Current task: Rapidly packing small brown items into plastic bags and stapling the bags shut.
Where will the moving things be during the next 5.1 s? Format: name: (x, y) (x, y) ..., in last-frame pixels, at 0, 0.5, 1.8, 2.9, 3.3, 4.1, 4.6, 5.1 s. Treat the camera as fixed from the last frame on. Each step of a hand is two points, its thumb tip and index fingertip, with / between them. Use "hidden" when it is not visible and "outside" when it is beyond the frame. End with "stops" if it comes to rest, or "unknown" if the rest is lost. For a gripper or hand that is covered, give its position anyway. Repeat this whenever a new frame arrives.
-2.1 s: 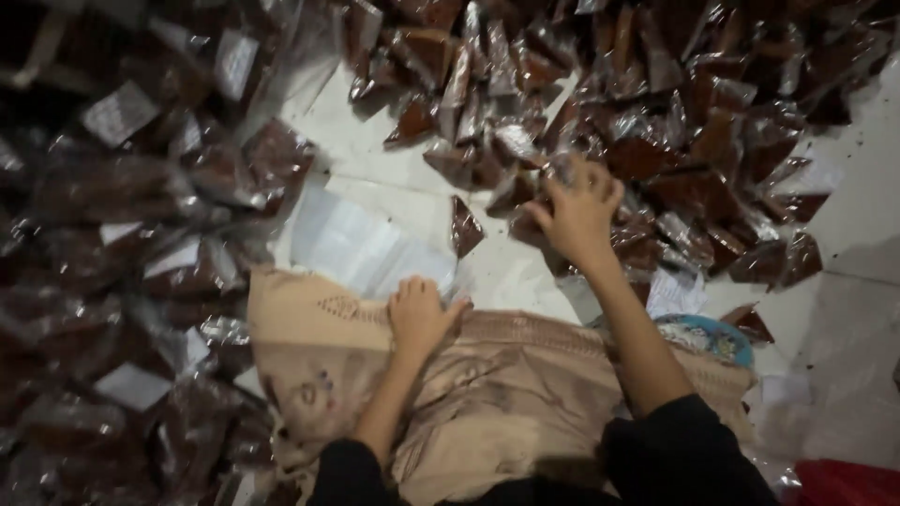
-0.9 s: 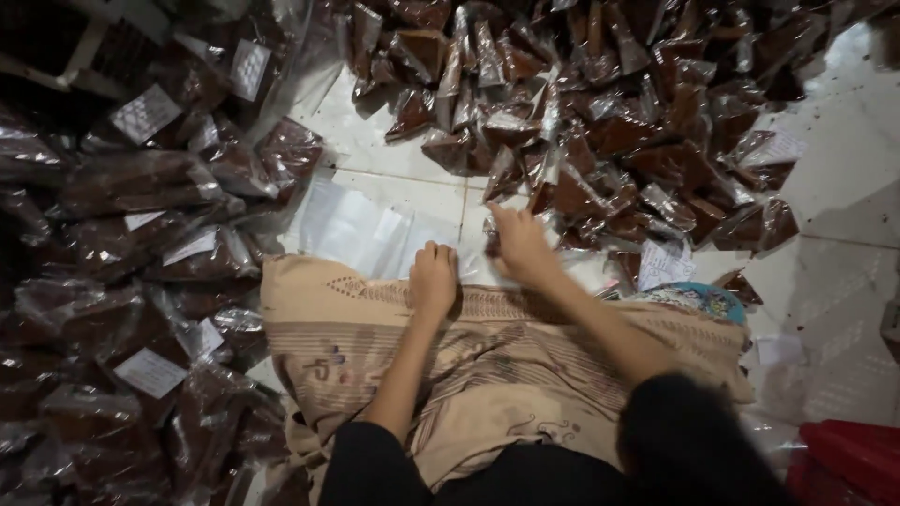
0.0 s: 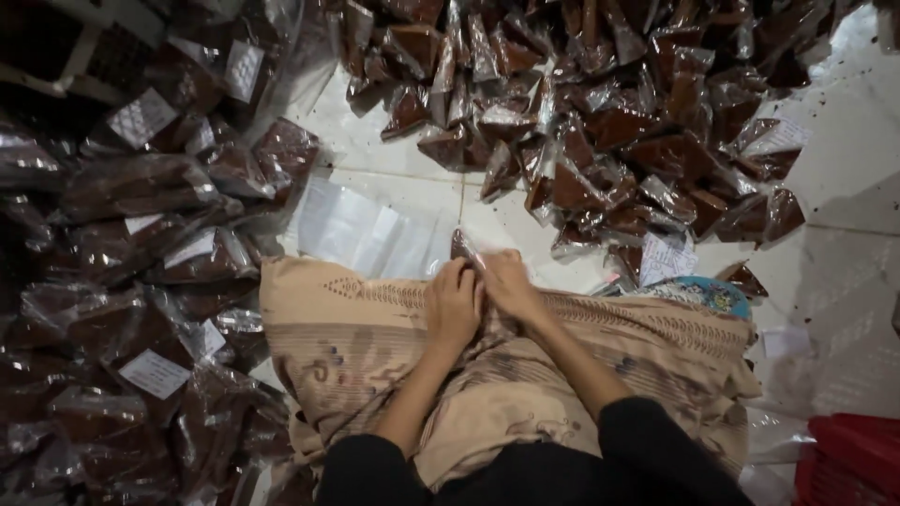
clear plastic bag: (425, 239) (420, 252) (420, 230) (418, 219) (420, 230) (421, 220) (428, 238) (425, 234)
wrapped brown triangular piece: (465, 252) hidden (414, 226) (409, 217) (410, 230) (404, 215) (415, 234) (407, 223)
wrapped brown triangular piece: (501, 171) (500, 202) (435, 233) (438, 220) (447, 235) (436, 219) (444, 238) (435, 231)
wrapped brown triangular piece: (446, 148) (446, 148) (446, 148) (443, 146) (428, 151) (506, 237) (474, 282) (451, 257)
left hand: (484, 282)/(474, 275) (501, 206)/(491, 202) (443, 251)/(442, 245) (440, 262)/(441, 242) (468, 283)/(464, 247) (458, 260)/(452, 235) (467, 275)/(462, 274) (488, 281)/(486, 275)
right hand: (477, 267)/(476, 265) (550, 190)/(560, 179) (469, 276)/(464, 268) (463, 169)/(467, 154) (435, 152)/(436, 119) (496, 255)/(516, 217) (461, 287)/(464, 269) (472, 265)/(468, 252)

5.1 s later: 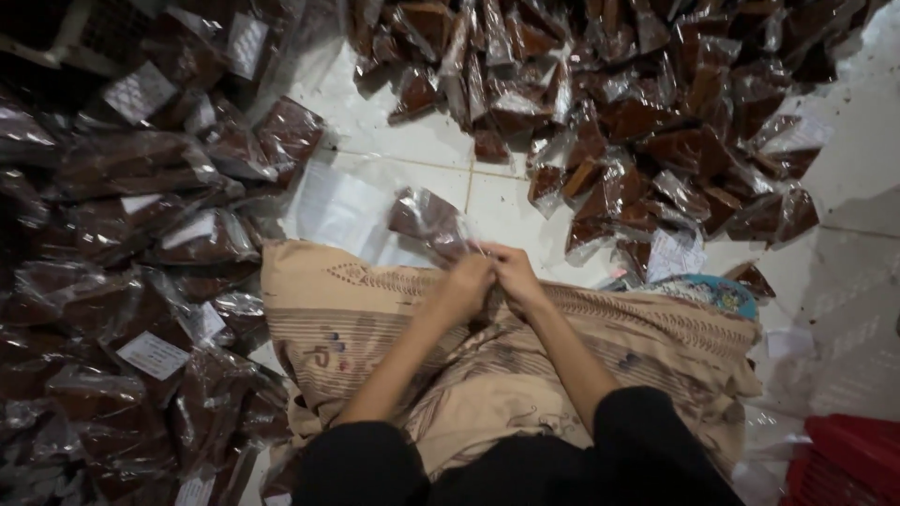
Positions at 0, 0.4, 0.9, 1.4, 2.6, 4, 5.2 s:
clear plastic bag: (427, 225) (423, 231) (418, 242) (418, 242) (426, 223) stops
wrapped brown triangular piece: (409, 214) (403, 225) (406, 239) (406, 239) (402, 212) stops
wrapped brown triangular piece: (491, 146) (491, 146) (484, 150) (520, 214) (502, 248) hidden hidden
wrapped brown triangular piece: (546, 183) (546, 183) (529, 215) (535, 248) hidden hidden hidden
white paper label: (676, 253) (676, 253) (676, 253) (676, 253) (676, 253) (665, 255) (539, 269)
left hand: (491, 273)/(490, 268) (466, 244)/(448, 215) (487, 160)/(490, 157) (501, 236)/(492, 234) (492, 270)/(486, 235) (483, 238)/(460, 201) (459, 226)/(451, 202)
right hand: (475, 258)/(472, 244) (511, 229)/(514, 249) (519, 225)/(531, 209) (580, 203)/(553, 193) (492, 258)/(515, 230) (666, 252)/(677, 230) (556, 273)/(558, 262)

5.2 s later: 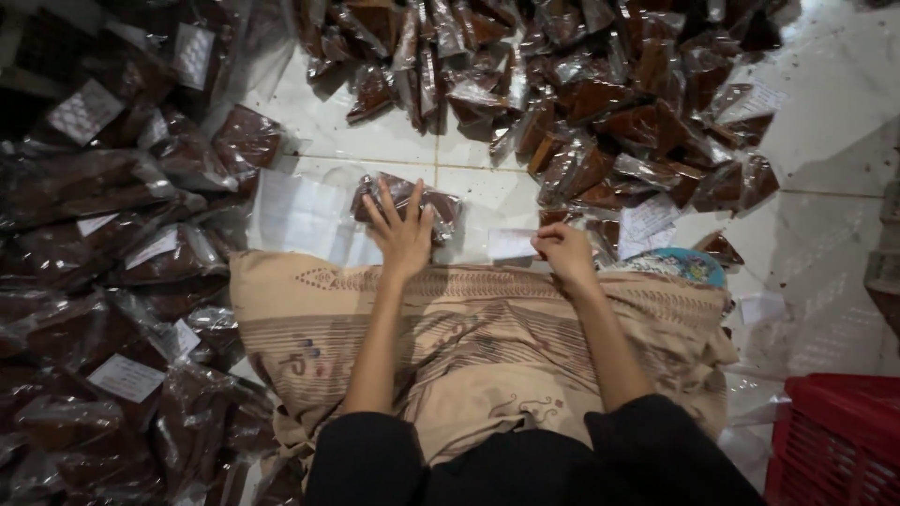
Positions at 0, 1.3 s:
clear plastic bag: (402, 209) (368, 190)
wrapped brown triangular piece: (371, 198) (342, 174)
white paper label: (513, 243) (383, 214)
wrapped brown triangular piece: (557, 218) (565, 180)
left hand: (429, 204)/(420, 181) (503, 125)/(484, 97)
right hand: (530, 246)/(532, 236) (580, 167)/(573, 145)

